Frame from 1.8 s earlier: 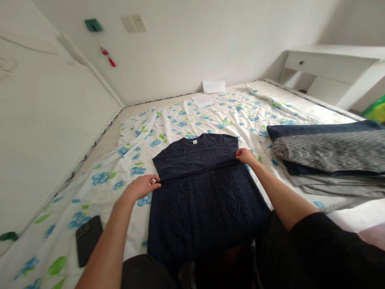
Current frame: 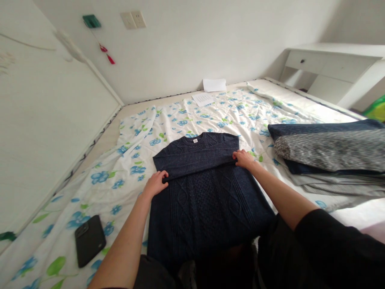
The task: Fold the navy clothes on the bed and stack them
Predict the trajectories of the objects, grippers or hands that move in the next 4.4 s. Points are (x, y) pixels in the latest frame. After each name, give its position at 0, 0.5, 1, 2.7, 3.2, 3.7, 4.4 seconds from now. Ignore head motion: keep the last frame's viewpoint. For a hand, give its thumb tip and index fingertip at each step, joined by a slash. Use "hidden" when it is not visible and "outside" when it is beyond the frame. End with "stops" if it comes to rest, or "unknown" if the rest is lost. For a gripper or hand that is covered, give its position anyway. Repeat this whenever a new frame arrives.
left hand: (166, 183)/(168, 179) (164, 182)/(166, 178) (161, 183)/(159, 180) (158, 157)/(161, 160) (167, 173)/(164, 175) (153, 228)/(151, 225) unknown
right hand: (237, 163)/(234, 159) (237, 163)/(234, 161) (237, 155)/(240, 156) (234, 148)/(234, 149) (235, 156)/(239, 160) (250, 198)/(258, 197) (265, 209)/(277, 209)

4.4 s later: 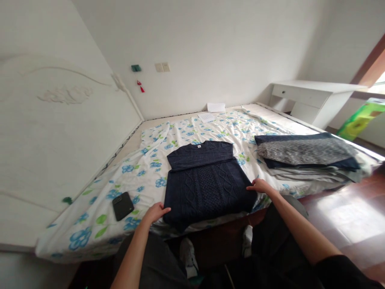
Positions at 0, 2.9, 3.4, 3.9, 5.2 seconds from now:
right hand: (247, 190)/(255, 190) (228, 153)/(226, 151) unknown

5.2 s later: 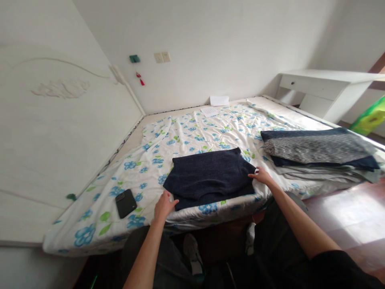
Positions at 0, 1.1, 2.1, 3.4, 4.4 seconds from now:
left hand: (177, 200)/(174, 197) (183, 203)/(188, 198) (206, 199)/(208, 198) (201, 204)/(207, 199) (204, 204)/(205, 205)
right hand: (248, 176)/(250, 169) (250, 186)/(243, 183) (220, 196)/(218, 190) (234, 188)/(227, 186) (251, 169)/(252, 169)

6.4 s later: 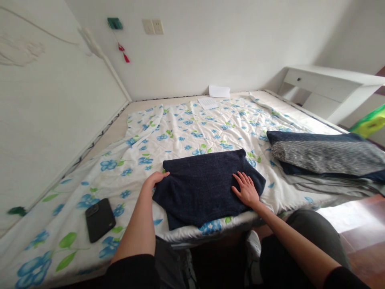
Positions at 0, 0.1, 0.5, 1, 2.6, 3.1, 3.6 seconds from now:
right hand: (233, 187)/(233, 175) (233, 187)/(233, 175) (233, 186)/(233, 175) (200, 174)/(203, 162) (238, 153)/(241, 154) (243, 150)/(246, 152) (244, 149)/(248, 151)

